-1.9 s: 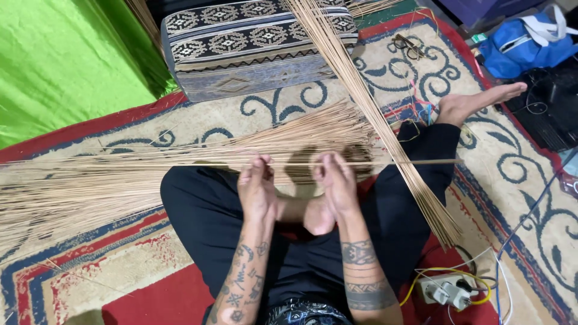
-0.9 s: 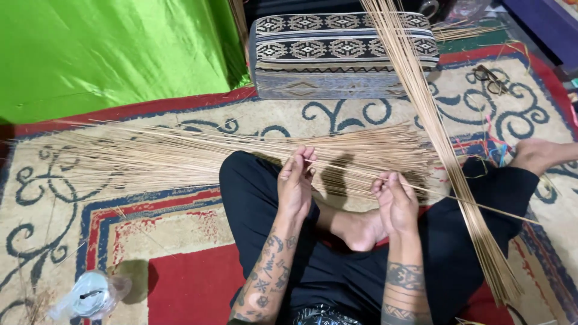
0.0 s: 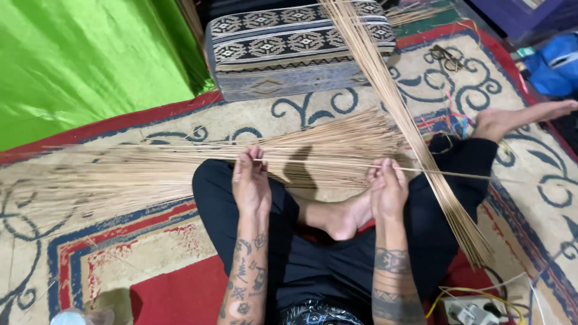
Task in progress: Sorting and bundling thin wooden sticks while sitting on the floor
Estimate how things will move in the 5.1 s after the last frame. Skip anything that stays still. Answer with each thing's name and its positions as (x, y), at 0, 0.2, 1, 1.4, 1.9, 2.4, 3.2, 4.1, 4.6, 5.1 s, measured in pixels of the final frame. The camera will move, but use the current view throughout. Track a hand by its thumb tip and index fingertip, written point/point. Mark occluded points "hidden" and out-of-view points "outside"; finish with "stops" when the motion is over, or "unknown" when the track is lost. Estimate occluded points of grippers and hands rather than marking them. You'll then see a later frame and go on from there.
thin wooden stick: (352, 165) (361, 172) (365, 210) (363, 165) (340, 172) (369, 170) (395, 131) (443, 170) (435, 181) (406, 185)
left hand: (244, 154)/(250, 150) (295, 166)/(300, 166) (232, 159)/(235, 154) (189, 170)/(191, 168) (271, 159)/(274, 153) (278, 163)/(281, 157) (316, 191)/(325, 180) (293, 175)/(291, 157) (279, 167)/(284, 165) (271, 166)/(272, 157)
right hand: (388, 161)/(383, 159) (333, 165)/(326, 167) (435, 170)/(419, 152) (373, 169)/(365, 150) (375, 160)/(366, 164) (369, 162)/(366, 169) (355, 166)/(358, 153) (347, 174)/(346, 168) (343, 170)/(339, 167) (328, 177)/(323, 173)

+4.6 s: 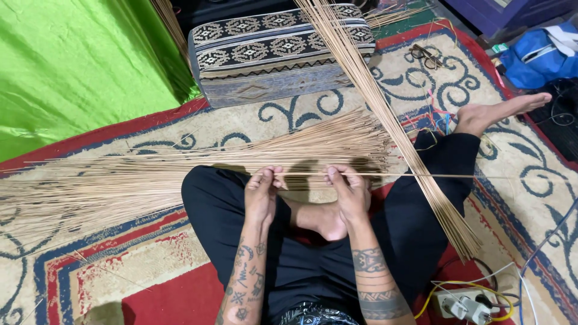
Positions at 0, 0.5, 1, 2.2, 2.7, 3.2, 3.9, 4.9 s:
thin wooden stick: (420, 175) (393, 180) (394, 168) (353, 133) (341, 106) (309, 110) (290, 168) hidden
left hand: (268, 170)/(272, 168) (260, 169)/(261, 160) (231, 172)/(198, 183) (283, 176)/(289, 172) (311, 178)/(310, 163) (303, 177)/(308, 162) (292, 183)/(290, 156) unknown
right hand: (331, 170)/(327, 167) (316, 176)/(312, 173) (386, 161)/(382, 158) (364, 165)/(362, 150) (314, 180)/(309, 175) (320, 178)/(314, 167) (407, 87)/(399, 85) (389, 89)/(391, 91)

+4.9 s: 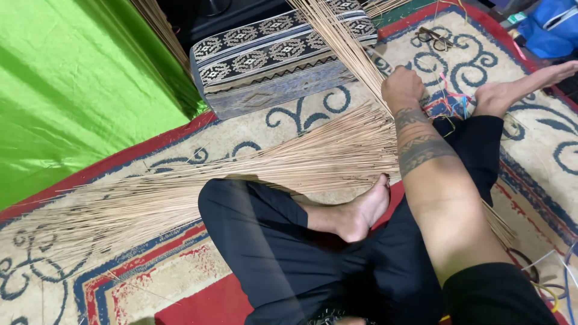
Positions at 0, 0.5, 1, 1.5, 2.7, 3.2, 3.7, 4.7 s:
thin wooden stick: hidden hidden hidden hidden hidden (276, 182) (321, 186) (422, 196)
right hand: (392, 80)/(394, 82) (395, 89)/(401, 92) (412, 165)/(412, 156) (428, 169)/(429, 159) (340, 195)/(339, 187) (327, 173)/(322, 173) (327, 182)/(322, 184) (365, 180)/(357, 180)

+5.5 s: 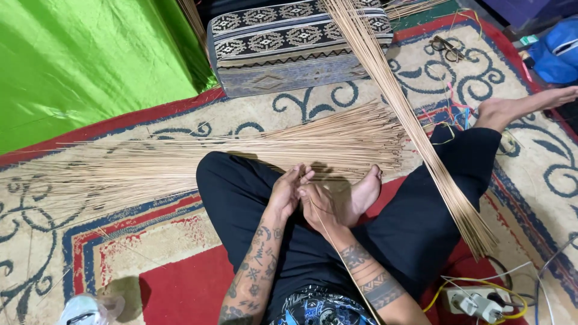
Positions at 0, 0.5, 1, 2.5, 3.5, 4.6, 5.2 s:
thin wooden stick: (339, 255) (336, 250) (329, 256) (319, 234) (303, 210) (291, 188) (294, 157)
left hand: (298, 167)/(302, 163) (297, 160)/(305, 158) (291, 159)/(297, 157) (277, 164)/(286, 159) (273, 155)/(283, 150) (284, 148)/(302, 152) (285, 129)/(303, 130)
right hand: (302, 191)/(300, 189) (305, 196)/(298, 186) (300, 201)/(294, 191) (291, 200)/(287, 192) (295, 208)/(289, 201) (303, 226)/(290, 218) (305, 190)/(295, 181)

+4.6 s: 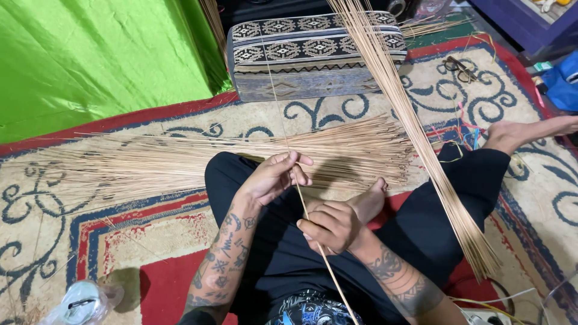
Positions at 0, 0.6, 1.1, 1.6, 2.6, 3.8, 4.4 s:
thin wooden stick: (300, 194) (305, 164) (298, 141) (306, 132) (306, 156) (260, 175) (251, 147)
left hand: (296, 155)/(313, 160) (298, 137)/(315, 139) (305, 142)/(311, 142) (313, 143)/(321, 148) (295, 149)/(303, 151) (283, 170)/(290, 175) (263, 169)/(274, 168)
right hand: (310, 232)/(298, 223) (313, 197)/(304, 187) (308, 202)/(301, 197) (308, 193)/(301, 186) (445, 175)/(434, 172) (327, 198)/(330, 191) (337, 198)/(335, 190)

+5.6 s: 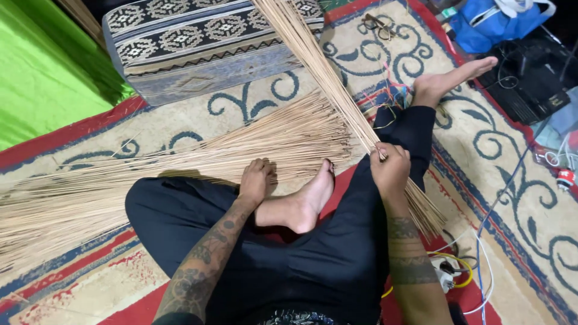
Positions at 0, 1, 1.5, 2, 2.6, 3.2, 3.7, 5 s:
thin wooden stick: hidden (204, 183) (313, 197) (305, 202) (259, 194) (235, 199) (223, 206) (205, 193)
left hand: (269, 176)/(271, 173) (266, 189)/(265, 178) (275, 194)/(270, 183) (250, 185)/(250, 184) (222, 178)/(232, 171) (166, 185)/(169, 178) (154, 189)/(155, 180) (192, 191)/(192, 190)
right hand: (373, 151)/(377, 145) (321, 179)/(316, 178) (318, 194)/(304, 195) (317, 211)/(306, 207) (309, 212)/(299, 209) (289, 208)/(291, 183) (285, 215)/(269, 211) (304, 192)/(297, 189)

